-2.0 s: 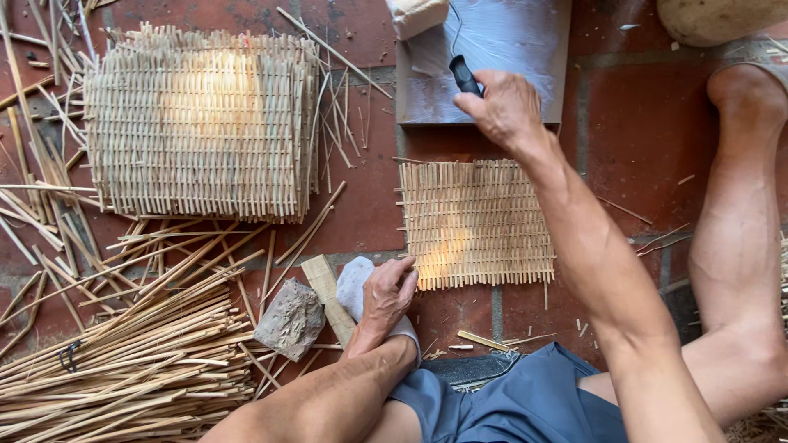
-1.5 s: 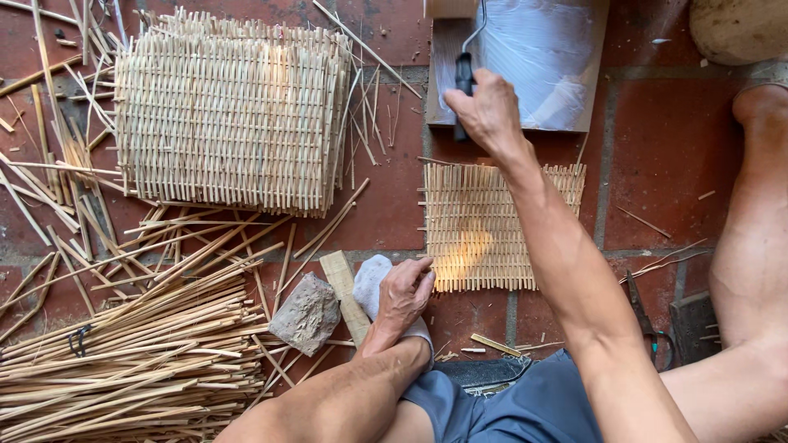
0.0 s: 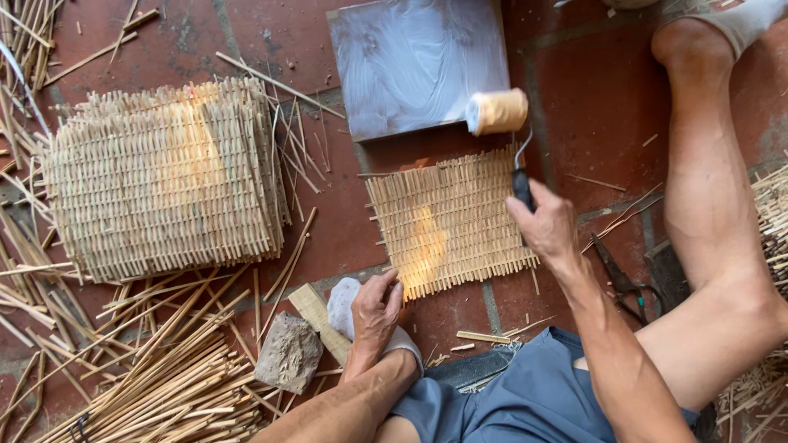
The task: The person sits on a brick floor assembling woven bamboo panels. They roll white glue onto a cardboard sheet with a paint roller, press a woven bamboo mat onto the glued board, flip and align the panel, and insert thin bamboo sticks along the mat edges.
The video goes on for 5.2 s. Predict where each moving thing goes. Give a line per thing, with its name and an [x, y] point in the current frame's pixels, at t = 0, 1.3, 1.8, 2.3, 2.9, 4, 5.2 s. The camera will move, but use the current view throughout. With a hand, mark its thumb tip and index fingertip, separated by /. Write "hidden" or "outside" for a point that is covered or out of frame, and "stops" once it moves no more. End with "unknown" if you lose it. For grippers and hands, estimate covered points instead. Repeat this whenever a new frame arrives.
small paint roller with black handle: [497, 112] hidden [490, 3] [330, 29] [377, 59] [540, 83] [517, 59]

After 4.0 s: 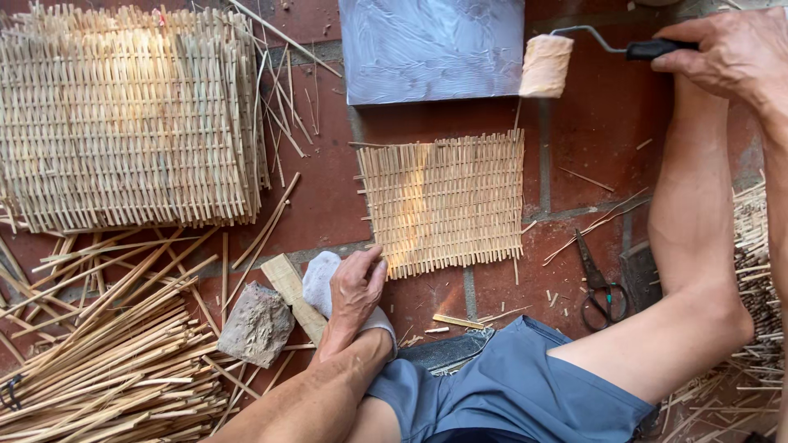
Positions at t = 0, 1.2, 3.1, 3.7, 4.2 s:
small paint roller with black handle: [545, 66] [531, 36] outside outside outside
left hand: [383, 263]/[379, 249] [376, 260]/[372, 245] [378, 263]/[374, 248] [374, 262]/[371, 248] [366, 248]/[360, 233]
right hand: [652, 64]/[662, 39] [591, 121]/[598, 102] outside outside [777, 100]/outside

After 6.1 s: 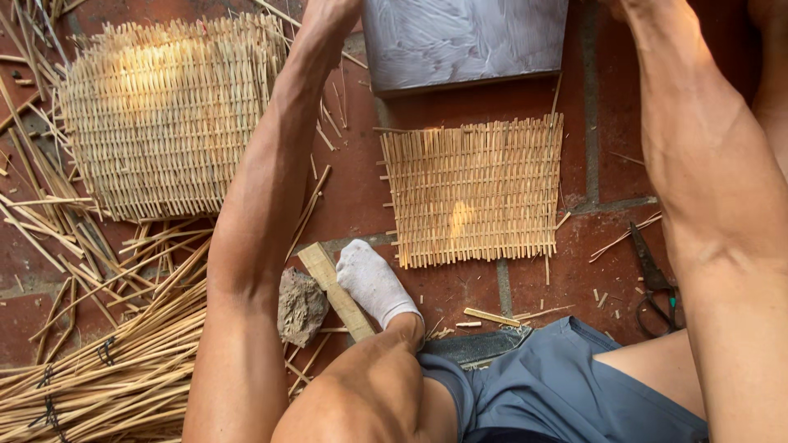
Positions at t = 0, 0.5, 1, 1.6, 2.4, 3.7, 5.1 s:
grey-brown cardboard sheet: [465, 27] [463, 23] [480, 46] [475, 224] [476, 200] [476, 194] [488, 181]
left hand: outside outside [307, 47]/[348, 65] [379, 253]/[372, 229] [386, 233]/[382, 221] [390, 223]/[391, 213] [395, 214]/[404, 191]
right hand: [607, 7]/[589, 2] [634, 22]/[615, 15] [636, 65]/[613, 33] [587, 264]/[576, 218] [567, 237]/[563, 195] [566, 222]/[571, 181] [588, 204]/[586, 168]

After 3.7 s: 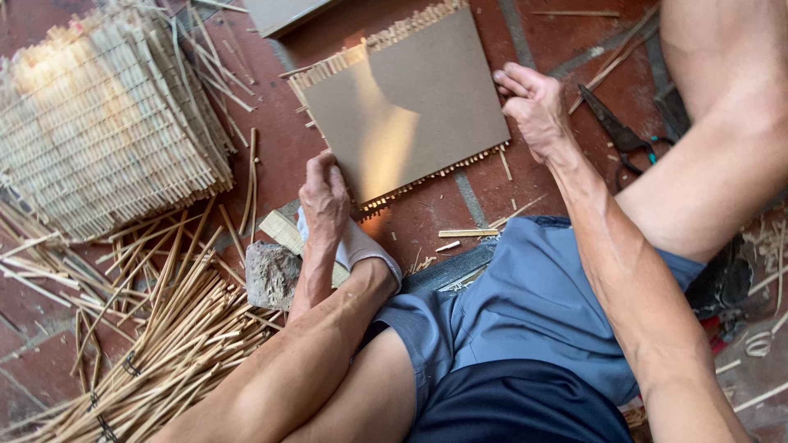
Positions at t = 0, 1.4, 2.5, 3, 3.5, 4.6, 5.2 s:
woven bamboo mat: [376, 43] [376, 43] [376, 43] [376, 43] [376, 43] [408, 170] [504, 177]
grey-brown cardboard sheet: [406, 106] [420, 87] [415, 96] [414, 100] [411, 107] hidden hidden
left hand: [332, 165]/[331, 155] [336, 156]/[336, 129] [329, 169]/[332, 140] [365, 160]/[357, 143] [367, 166]/[361, 148] [292, 133]/[326, 109] [294, 134]/[312, 88]
right hand: [513, 108]/[509, 63] [531, 80]/[521, 42] [526, 87]/[518, 47] [519, 69]/[517, 52] [505, 71]/[512, 56] [525, 218]/[520, 188] [725, 295]/[728, 323]

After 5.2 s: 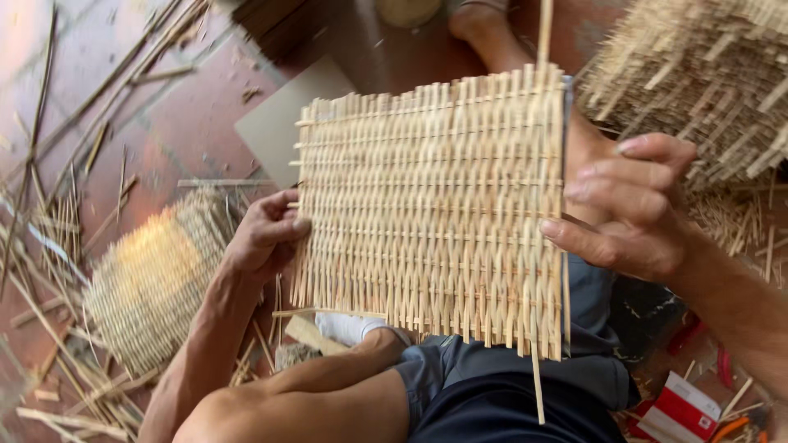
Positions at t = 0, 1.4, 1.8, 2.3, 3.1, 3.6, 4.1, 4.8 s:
woven bamboo mat: [431, 212] [384, 230] [382, 221] [381, 220] [375, 221] [381, 212] [403, 168] [602, 74]
left hand: [304, 223]/[312, 199] [333, 275]/[316, 253] [333, 271]/[310, 248] [328, 267]/[303, 240] [322, 269]/[301, 249] [327, 262]/[305, 238] [319, 209]/[311, 185] [457, 80]/[464, 28]
right hand: [545, 217]/[545, 226] [420, 195]/[436, 188] [427, 182]/[443, 182] [427, 179]/[446, 170] [419, 185]/[422, 167] [429, 172]/[427, 149] [491, 134]/[483, 115] [718, 139]/[736, 135]

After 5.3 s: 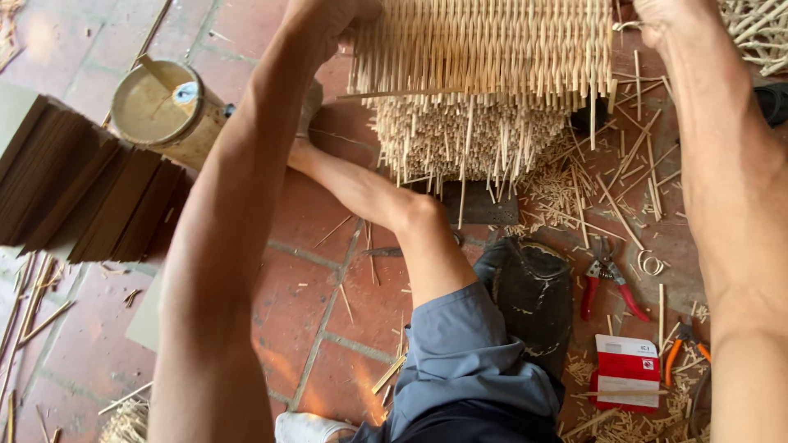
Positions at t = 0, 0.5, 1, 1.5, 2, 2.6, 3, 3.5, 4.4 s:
left hand: [383, 7]/[373, 8] [405, 26]/[399, 18] [403, 30]/[398, 30] [404, 31]/[399, 33] [406, 32]/[401, 34] [407, 28]/[401, 29] [406, 27]/[401, 29] [405, 27]/[399, 32] [401, 40]/[391, 30]

